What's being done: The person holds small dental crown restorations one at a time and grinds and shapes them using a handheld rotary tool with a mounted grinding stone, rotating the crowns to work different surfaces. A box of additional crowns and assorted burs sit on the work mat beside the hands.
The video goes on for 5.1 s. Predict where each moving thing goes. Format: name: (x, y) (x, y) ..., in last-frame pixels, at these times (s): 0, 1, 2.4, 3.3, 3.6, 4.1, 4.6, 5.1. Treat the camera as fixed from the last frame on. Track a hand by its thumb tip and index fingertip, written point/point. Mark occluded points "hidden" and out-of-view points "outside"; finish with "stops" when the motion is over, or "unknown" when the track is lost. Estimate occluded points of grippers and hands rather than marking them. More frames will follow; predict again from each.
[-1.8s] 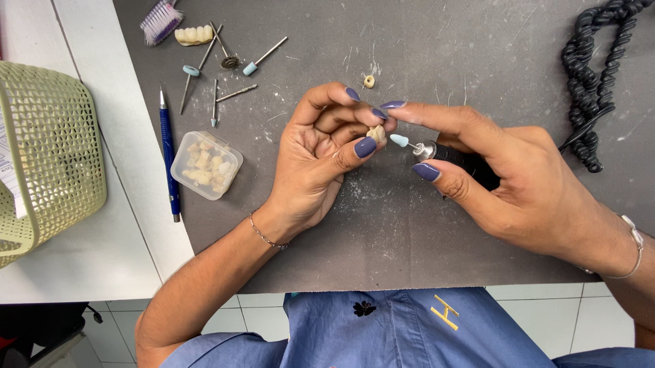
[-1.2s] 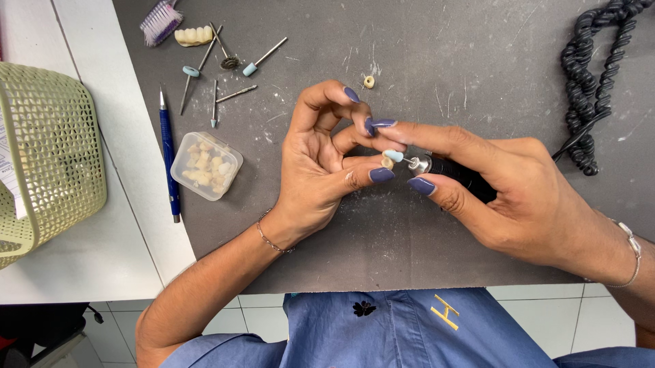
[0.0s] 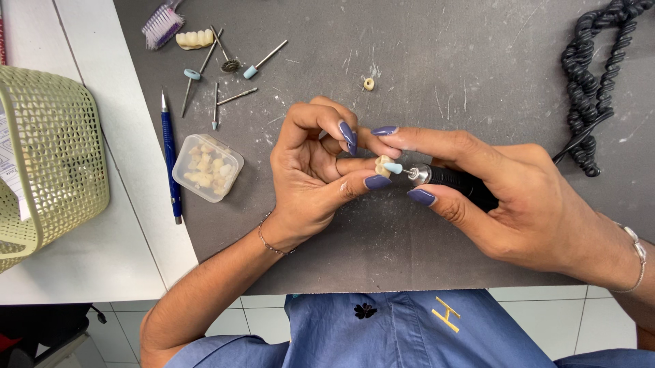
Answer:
small ivory dental crown piece: (383, 166) (377, 163) (375, 166) (377, 148) (375, 140) (373, 122) (374, 122) (380, 123)
black rotary handpiece with blue grinding stone: (453, 182) (451, 183) (449, 182) (460, 159) (460, 164) (454, 162) (461, 159) (468, 159)
left hand: (372, 174)/(344, 139) (371, 173)/(344, 125) (370, 173)/(344, 134) (361, 153)/(343, 132) (363, 149)/(338, 122) (370, 133)/(372, 108) (355, 133)/(363, 115) (359, 130)/(369, 109)
right hand: (426, 201)/(404, 135) (424, 201)/(399, 140) (418, 202)/(396, 138) (428, 170)/(413, 105) (429, 175)/(406, 112) (435, 173)/(393, 124) (428, 171)/(412, 98) (438, 170)/(410, 113)

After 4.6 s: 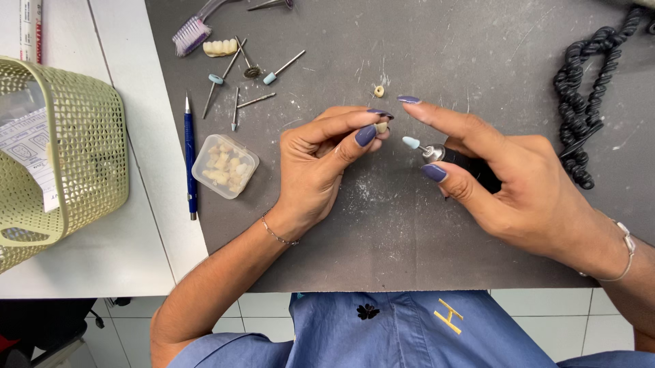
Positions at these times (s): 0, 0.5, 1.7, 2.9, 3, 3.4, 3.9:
small ivory dental crown piece: (381, 128) (386, 130) (384, 140) (390, 149) (389, 152) (377, 129) hidden
black rotary handpiece with blue grinding stone: (464, 164) (470, 164) (465, 184) (466, 172) stops
left hand: (363, 138)/(371, 122) (367, 136)/(376, 116) (369, 145)/(378, 134) (373, 155)/(381, 146) (372, 153)/(383, 144) (361, 132)/(367, 118) (354, 125)/(361, 118)
right hand: (432, 175)/(418, 106) (442, 174)/(416, 119) (438, 196)/(409, 138) (437, 186)/(415, 121) (436, 187)/(414, 121) (440, 184)/(417, 121) (439, 185)/(414, 126)

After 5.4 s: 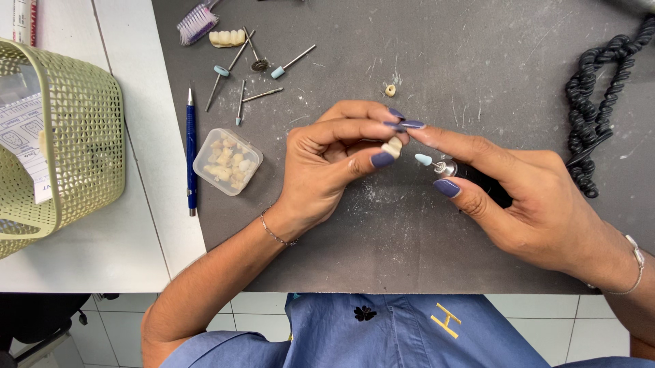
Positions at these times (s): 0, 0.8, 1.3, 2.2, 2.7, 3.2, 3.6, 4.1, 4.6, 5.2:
small ivory dental crown piece: (392, 147) (408, 169) (406, 170) (407, 166) (402, 160) (399, 162) stops
left hand: (384, 156)/(386, 135) (394, 173)/(384, 133) (392, 174)/(382, 135) (395, 170)/(382, 128) (390, 165)/(374, 128) (387, 166)/(369, 131) stops

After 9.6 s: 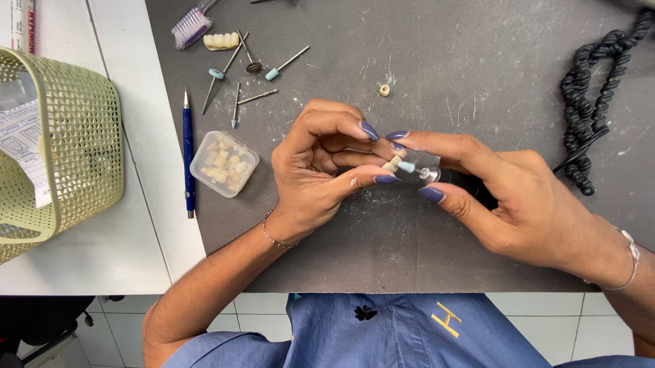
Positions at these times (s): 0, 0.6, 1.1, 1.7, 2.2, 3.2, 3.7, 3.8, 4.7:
small ivory dental crown piece: (392, 165) (392, 159) (404, 170) (413, 172) (414, 178) (402, 159) (392, 139) (390, 142) (365, 115)
black rotary handpiece with blue grinding stone: (462, 183) (476, 161) (474, 176) (480, 168) (492, 180) (466, 185) (453, 196) (450, 196) (458, 180)
left hand: (378, 167)/(363, 133) (379, 162)/(363, 111) (388, 166)/(393, 148) (394, 180)/(397, 144) (395, 185)/(396, 157) (396, 176)/(404, 144) (385, 155)/(389, 127) (384, 158)/(386, 124) (358, 131)/(363, 104)
right hand: (435, 197)/(415, 139) (451, 166)/(439, 107) (427, 196)/(442, 142) (437, 183)/(458, 137) (444, 196)/(438, 164) (425, 190)/(420, 156) (421, 206)/(403, 143) (418, 209)/(400, 142) (432, 188)/(415, 126)

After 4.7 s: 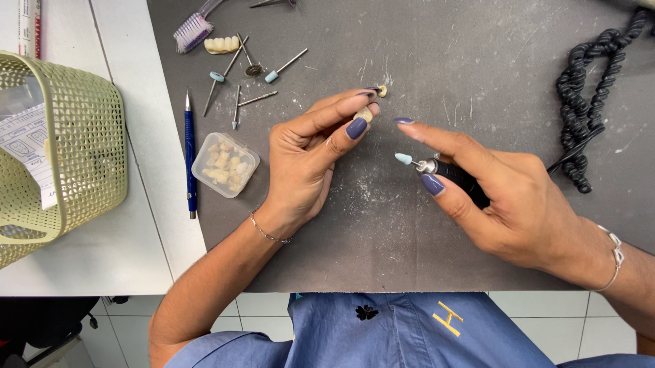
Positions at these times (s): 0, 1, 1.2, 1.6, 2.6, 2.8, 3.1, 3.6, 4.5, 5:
small ivory dental crown piece: (363, 116) (377, 144) (379, 145) (364, 110) (371, 116) (372, 121) (373, 117) (368, 118) (383, 149) (382, 148)
black rotary handpiece with blue grinding stone: (456, 179) (451, 167) (451, 166) (451, 167) (446, 169) (449, 167) (444, 170) (437, 177) (451, 165) (450, 163)
left hand: (357, 131)/(361, 105) (368, 156)/(364, 138) (365, 152)/(364, 124) (356, 130)/(345, 101) (361, 129)/(365, 107) (365, 136)/(366, 114) (363, 131)/(366, 113) (357, 127)/(365, 106) (367, 160)/(363, 123) (368, 159)/(365, 125)
right hand: (431, 187)/(413, 126) (426, 176)/(401, 109) (428, 178)/(404, 113) (424, 180)/(398, 122) (426, 181)/(404, 111) (425, 181)/(402, 115) (423, 181)/(396, 121) (416, 186)/(390, 124) (430, 179)/(408, 120) (426, 178)/(408, 120)

